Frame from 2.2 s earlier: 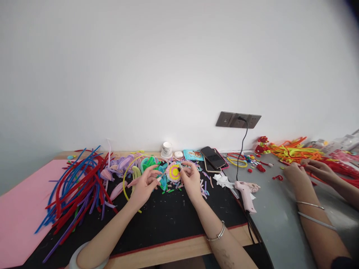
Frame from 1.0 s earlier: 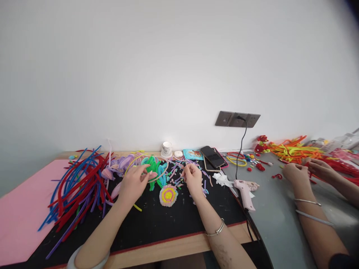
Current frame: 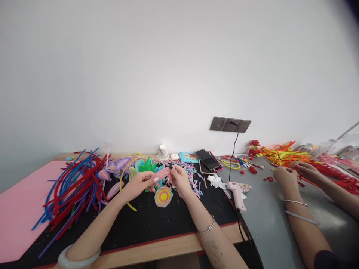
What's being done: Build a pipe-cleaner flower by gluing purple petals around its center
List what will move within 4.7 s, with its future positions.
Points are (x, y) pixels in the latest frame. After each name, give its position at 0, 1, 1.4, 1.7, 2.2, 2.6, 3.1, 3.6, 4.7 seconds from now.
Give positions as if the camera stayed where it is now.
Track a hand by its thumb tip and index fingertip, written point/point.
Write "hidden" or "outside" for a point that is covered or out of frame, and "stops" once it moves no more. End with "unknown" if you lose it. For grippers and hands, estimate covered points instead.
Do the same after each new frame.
pink pipe-cleaner petal: (162, 174) (164, 180) (155, 191) (156, 192) (154, 194) (162, 186) (164, 176) (170, 164) (169, 164)
left hand: (159, 178)/(159, 181) (159, 188)/(153, 194) (159, 182)/(158, 189) (160, 182)/(156, 190) (161, 182)/(155, 190) (160, 183)/(161, 189) (157, 179)/(155, 187) (155, 177)/(156, 185) (155, 176)/(157, 185)
right hand: (170, 167)/(170, 174) (172, 169)/(175, 175) (163, 178)/(166, 182) (164, 177)/(168, 181) (159, 179)/(166, 184) (169, 171)/(172, 178) (174, 169)/(175, 171) (191, 158)/(199, 150) (202, 160)/(208, 151)

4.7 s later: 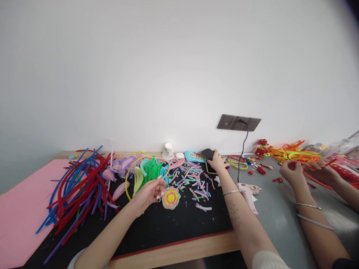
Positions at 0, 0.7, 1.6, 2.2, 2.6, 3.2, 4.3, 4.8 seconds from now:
round yellow and pink flower center: (171, 198) (171, 198) (171, 198) (170, 197) (167, 182) (167, 183) (170, 190) (170, 190)
curved yellow pipe cleaner: (128, 171) (128, 171) (128, 171) (128, 171) (128, 171) (128, 171) (134, 161) (150, 161)
left hand: (163, 177)/(165, 186) (163, 176)/(164, 186) (170, 195)/(168, 193) (165, 193)/(167, 191) (160, 181)/(157, 177) (162, 182)/(161, 174) (132, 161)/(137, 161) (138, 146)/(136, 151)
right hand: (208, 159)/(215, 150) (189, 165)/(188, 161) (181, 175)/(175, 170) (180, 176)/(176, 178) (182, 172)/(179, 175) (174, 182)/(177, 183) (184, 173)/(183, 178) (185, 172)/(184, 177)

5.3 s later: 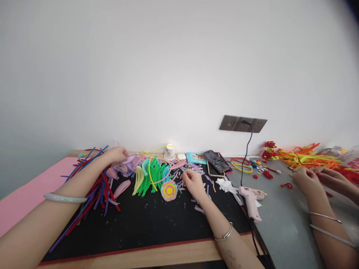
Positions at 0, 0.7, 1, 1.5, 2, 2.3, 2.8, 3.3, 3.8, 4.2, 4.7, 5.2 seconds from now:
purple pipe-cleaner petal: hidden (169, 176) (170, 176) (170, 178) (176, 168) (175, 169) (176, 169) (177, 167) (178, 170) (180, 166) (172, 166) (167, 170)
right hand: (184, 174)/(183, 180) (179, 176)/(180, 182) (180, 176)/(180, 181) (179, 175)/(181, 184) (187, 170)/(187, 179) (187, 170)/(187, 180) (188, 170)/(188, 179) (188, 169)/(188, 178) (186, 169)/(186, 169) (187, 170)/(189, 168) (180, 177)/(175, 176) (173, 181)/(170, 184)

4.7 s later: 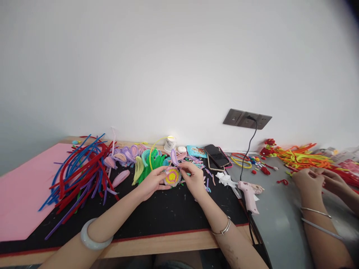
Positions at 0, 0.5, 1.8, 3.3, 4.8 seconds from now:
round yellow and pink flower center: (172, 176) (173, 181) (175, 196) stops
purple pipe-cleaner petal: (174, 158) (169, 162) (179, 175) (174, 176) (182, 177)
left hand: (170, 172)/(172, 168) (172, 172)/(175, 172) (177, 182)/(175, 185) (178, 180)/(178, 186) (182, 184)/(181, 194)
right hand: (182, 169)/(178, 168) (175, 174)/(172, 176) (183, 165)/(180, 168) (180, 171)/(184, 178) (185, 167)/(190, 174)

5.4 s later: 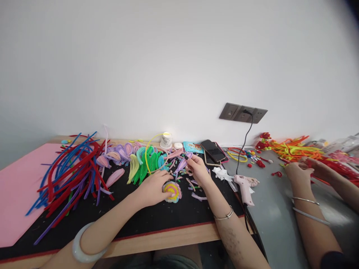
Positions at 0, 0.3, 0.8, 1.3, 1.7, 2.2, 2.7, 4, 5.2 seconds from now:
round yellow and pink flower center: (172, 192) (171, 190) (172, 188) (172, 188) (173, 189) (172, 187) (172, 186) (173, 182) (170, 185)
purple pipe-cleaner petal: (181, 166) (180, 170) (175, 174) (175, 173) (176, 172) (174, 165) (176, 165) (172, 161) (167, 175)
left hand: (173, 190)/(175, 179) (173, 188)/(171, 187) (177, 191)/(179, 182) (177, 185)/(179, 181) (179, 186)/(177, 182) unknown
right hand: (186, 157)/(188, 162) (181, 163)/(183, 167) (176, 167)/(178, 171) (176, 166)/(178, 169) (176, 165)/(179, 169) (173, 170)/(173, 170) (171, 172)/(172, 171) (173, 168)/(172, 168) (171, 175)/(173, 173)

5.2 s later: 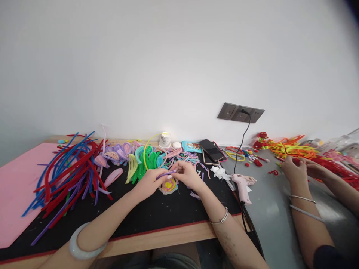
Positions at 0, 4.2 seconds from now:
purple pipe-cleaner petal: (166, 174) (164, 163)
yellow-handled scissors: (231, 185) (200, 183)
left hand: (171, 175)/(173, 178) (167, 164)/(168, 170)
right hand: (170, 174)/(172, 172) (186, 187)/(192, 188)

